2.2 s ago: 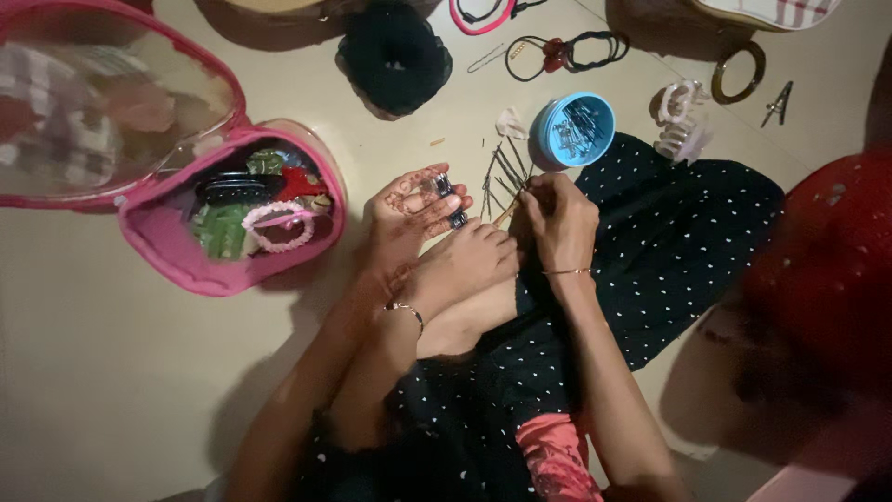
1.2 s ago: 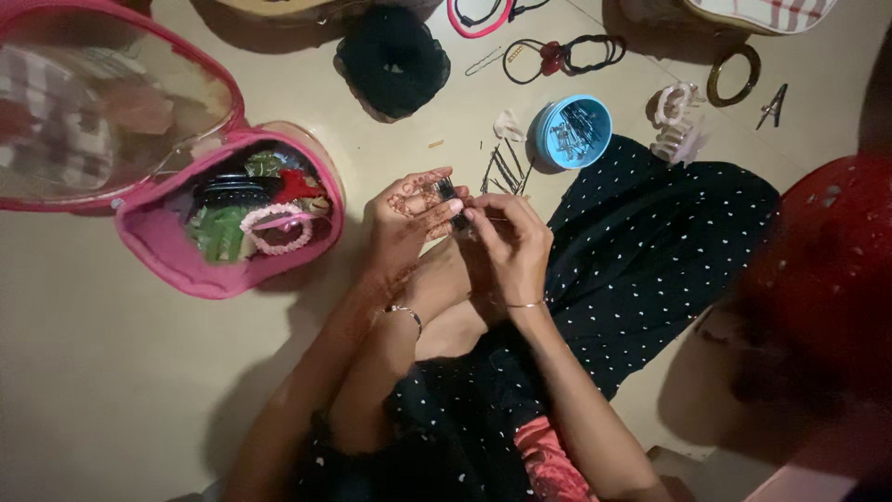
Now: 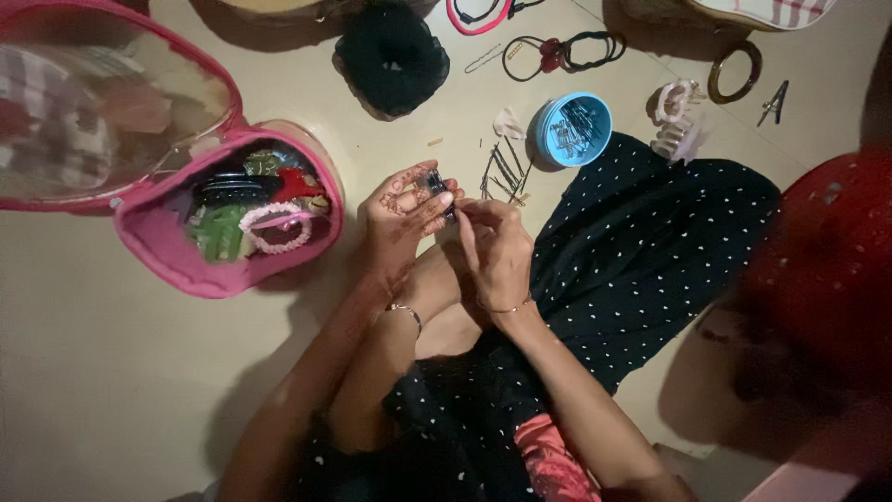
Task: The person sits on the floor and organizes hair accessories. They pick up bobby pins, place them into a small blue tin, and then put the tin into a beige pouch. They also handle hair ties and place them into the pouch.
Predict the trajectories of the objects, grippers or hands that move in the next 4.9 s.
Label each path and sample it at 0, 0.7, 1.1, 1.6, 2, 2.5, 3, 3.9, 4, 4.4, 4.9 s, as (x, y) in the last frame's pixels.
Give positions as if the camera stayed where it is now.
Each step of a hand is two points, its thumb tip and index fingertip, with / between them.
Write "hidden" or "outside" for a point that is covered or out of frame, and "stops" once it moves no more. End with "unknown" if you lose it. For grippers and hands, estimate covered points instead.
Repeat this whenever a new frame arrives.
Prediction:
left hand: (444, 197)/(433, 166) (443, 197)/(445, 180) (444, 196)/(443, 179) (446, 198)/(448, 178) (445, 196)/(446, 180) (441, 197)/(442, 180) (446, 192)/(444, 174) (443, 194)/(438, 162) (445, 197)/(440, 162) (441, 193)/(439, 177) (441, 192)/(439, 172)
right hand: (460, 215)/(483, 205) (504, 183)/(509, 170) (507, 193)/(512, 186) (487, 196)/(485, 185) (465, 214)/(467, 199) (467, 218)/(461, 202) (489, 187)/(494, 171) (460, 234)/(468, 212) (463, 231)/(474, 215) (478, 174)/(503, 166) (464, 200)/(481, 187)

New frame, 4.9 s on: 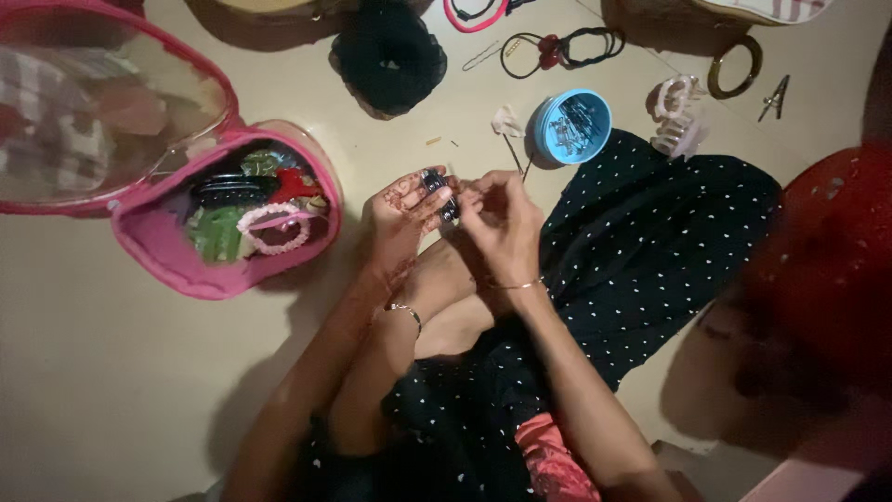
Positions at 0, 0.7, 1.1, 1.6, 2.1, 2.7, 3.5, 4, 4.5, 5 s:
bunch of black bobby pins: (440, 194) (445, 198) (446, 200) (447, 201) (451, 191) (469, 195) (467, 190) (463, 193) (461, 198) (464, 212)
left hand: (444, 191)/(442, 170) (447, 197)/(443, 161) (449, 197)/(445, 165) (451, 201)/(446, 164) (460, 185)/(445, 150) (475, 191)/(468, 159) (473, 183)/(472, 155) (471, 178)/(470, 163) (448, 159)/(471, 164) (408, 151)/(469, 172)
right hand: (467, 198)/(484, 185) (506, 172)/(518, 170) (477, 207)/(499, 208) (470, 236)/(478, 218) (522, 178)/(531, 164) (517, 182)/(524, 168) (510, 196)/(506, 178) (504, 199)/(500, 174) (510, 201)/(509, 187) (493, 201)/(470, 184)

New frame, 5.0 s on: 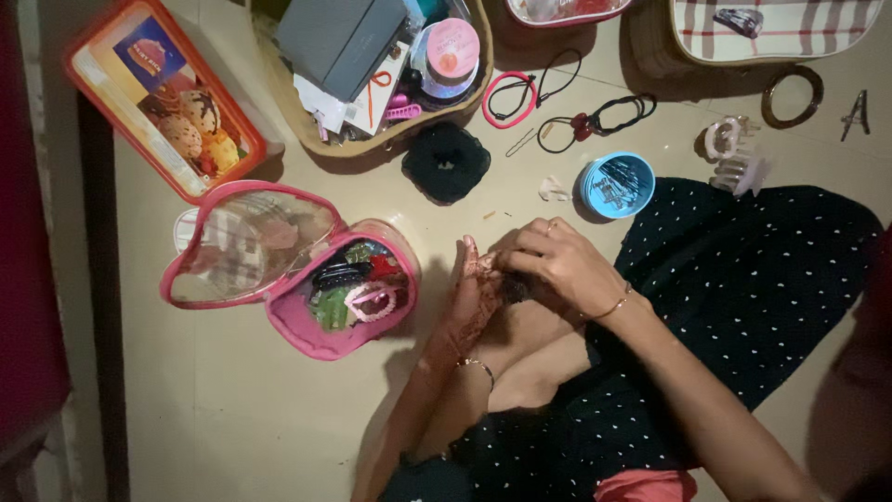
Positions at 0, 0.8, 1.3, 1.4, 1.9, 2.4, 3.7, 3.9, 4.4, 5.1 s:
bunch of black bobby pins: (513, 284) hidden hidden hidden hidden hidden (496, 260) (498, 258) (493, 257) (495, 266)
thin U-shaped hairpin: (521, 142) (521, 142) (521, 142) (521, 142) (521, 142) (521, 142) (521, 142) (521, 142) (521, 142) (521, 210)
left hand: (463, 238)/(520, 246) (451, 237)/(494, 254) (451, 240)/(513, 248) (451, 239)/(514, 248) (451, 240)/(516, 246) (451, 239)/(506, 252) (501, 258)/(492, 218) (502, 258)/(490, 218) (475, 243)/(495, 235) (476, 242)/(494, 235)
right hand: (531, 273)/(505, 262) (506, 297)/(496, 277) (510, 292)/(487, 272) (518, 278)/(496, 260) (504, 294)/(486, 266) (508, 278)/(485, 252) (561, 177)/(557, 170) (552, 184)/(551, 172) (511, 297)/(494, 281) (520, 178)/(508, 164)

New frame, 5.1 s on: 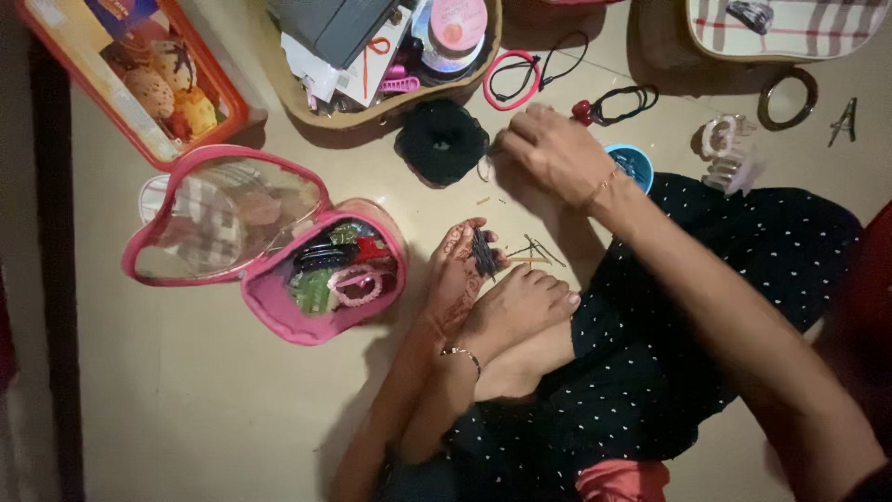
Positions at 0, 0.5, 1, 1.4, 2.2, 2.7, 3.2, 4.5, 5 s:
thin U-shaped hairpin: (514, 196) (509, 247) hidden hidden hidden hidden hidden hidden hidden
left hand: (465, 227)/(483, 221) (461, 220)/(479, 222) (462, 224)/(477, 225) (465, 224)/(482, 226) (455, 222)/(482, 222) (457, 222)/(476, 222) (454, 222)/(470, 231) (442, 219)/(459, 228) (446, 221)/(464, 234)
right hand: (517, 163)/(505, 147) (544, 246)/(529, 225) (551, 257)/(556, 242) (516, 266)/(520, 257) (501, 262)/(503, 248) (515, 252)/(531, 236) (529, 246)/(544, 234) (480, 275)/(497, 272) (526, 230)/(539, 224)

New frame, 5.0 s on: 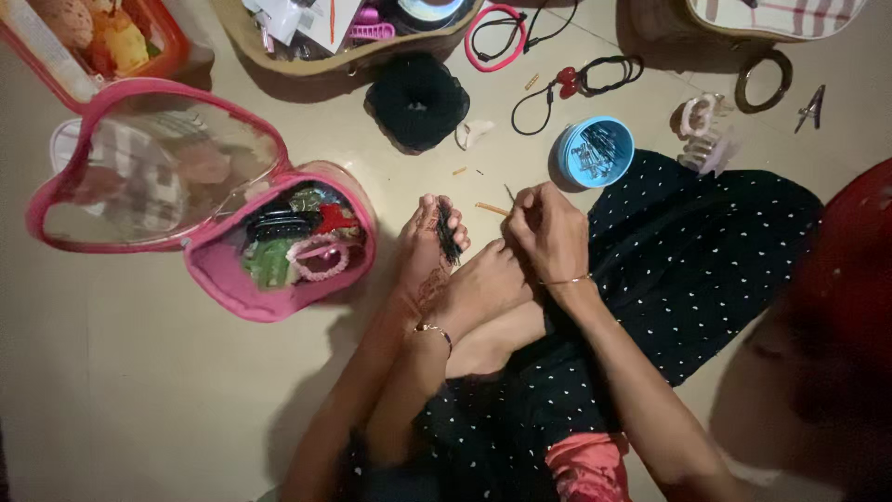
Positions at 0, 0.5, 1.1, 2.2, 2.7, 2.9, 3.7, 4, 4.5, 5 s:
bunch of black bobby pins: (446, 233) (461, 233) (561, 198) (598, 145) stops
thin black knotted hair tie: (531, 113) (531, 113) (531, 113) (519, 124) (495, 213) stops
thin orange stick: (492, 209) (492, 209) (492, 209) (492, 209) (492, 209) (492, 209) (492, 209) (492, 209) (513, 205) (554, 213)
left hand: (428, 195)/(447, 209) (430, 194)/(451, 204) (537, 192)/(549, 174) (498, 156)/(505, 139) (499, 182)/(493, 159) (491, 197)/(488, 172) (485, 216)/(479, 166) (459, 189)/(465, 191) (474, 214)/(480, 199) (477, 176)/(471, 157)
right hand: (515, 208)/(530, 203) (457, 251)/(475, 230) (555, 215)/(571, 206) (583, 171)/(602, 162) (636, 157)/(655, 144) (633, 154)/(650, 139) (495, 212)/(496, 188) (532, 218)/(535, 205) (522, 223)/(528, 201) (555, 223)/(559, 208)

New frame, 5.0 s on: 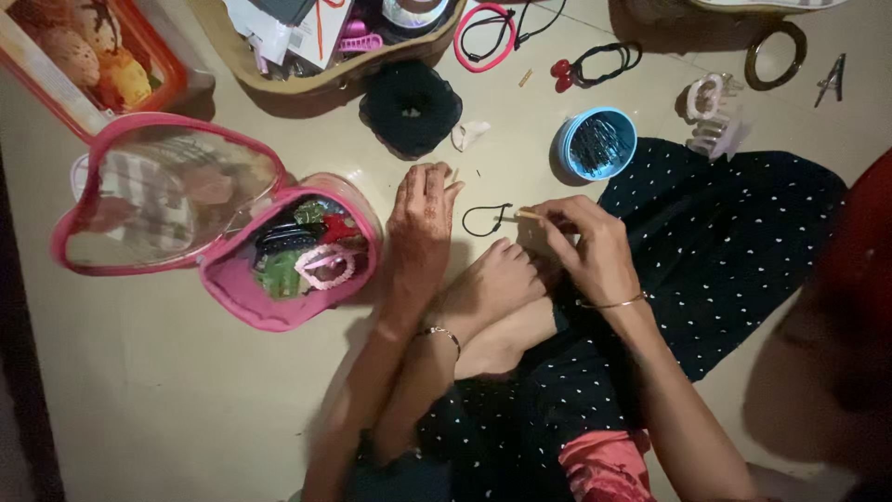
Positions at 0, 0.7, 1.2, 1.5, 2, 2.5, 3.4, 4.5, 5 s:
bunch of black bobby pins: (598, 142) (598, 142) (598, 142) (598, 142) (598, 142) (598, 142) (539, 127) hidden hidden
small round blue tin: (598, 144) (598, 144) (598, 144) (598, 144) (598, 144) (598, 144) (555, 125) (571, 129) (571, 129)
black fabric scrunchie: (411, 109) (411, 109) (411, 109) (411, 109) (411, 109) (411, 109) (411, 109) (530, 165) (527, 151)
thin orange stick: (531, 215) (518, 213) (517, 214) (512, 231) (589, 158) hidden hidden hidden hidden
left hand: (458, 183)/(450, 164) (497, 235)/(510, 201) (491, 221)/(492, 205) (512, 229)/(507, 194) (500, 214)/(494, 177) (545, 99)/(540, 69) (528, 142)/(532, 120) (557, 174)/(553, 145) (542, 158)/(539, 123)
right hand: (542, 223)/(545, 207) (528, 216)/(540, 205) (545, 218)/(540, 201) (535, 239)/(524, 222) (616, 171)/(626, 159) (635, 154)/(644, 142) (625, 147)/(647, 123) (553, 202)/(595, 132) (538, 190)/(571, 123)

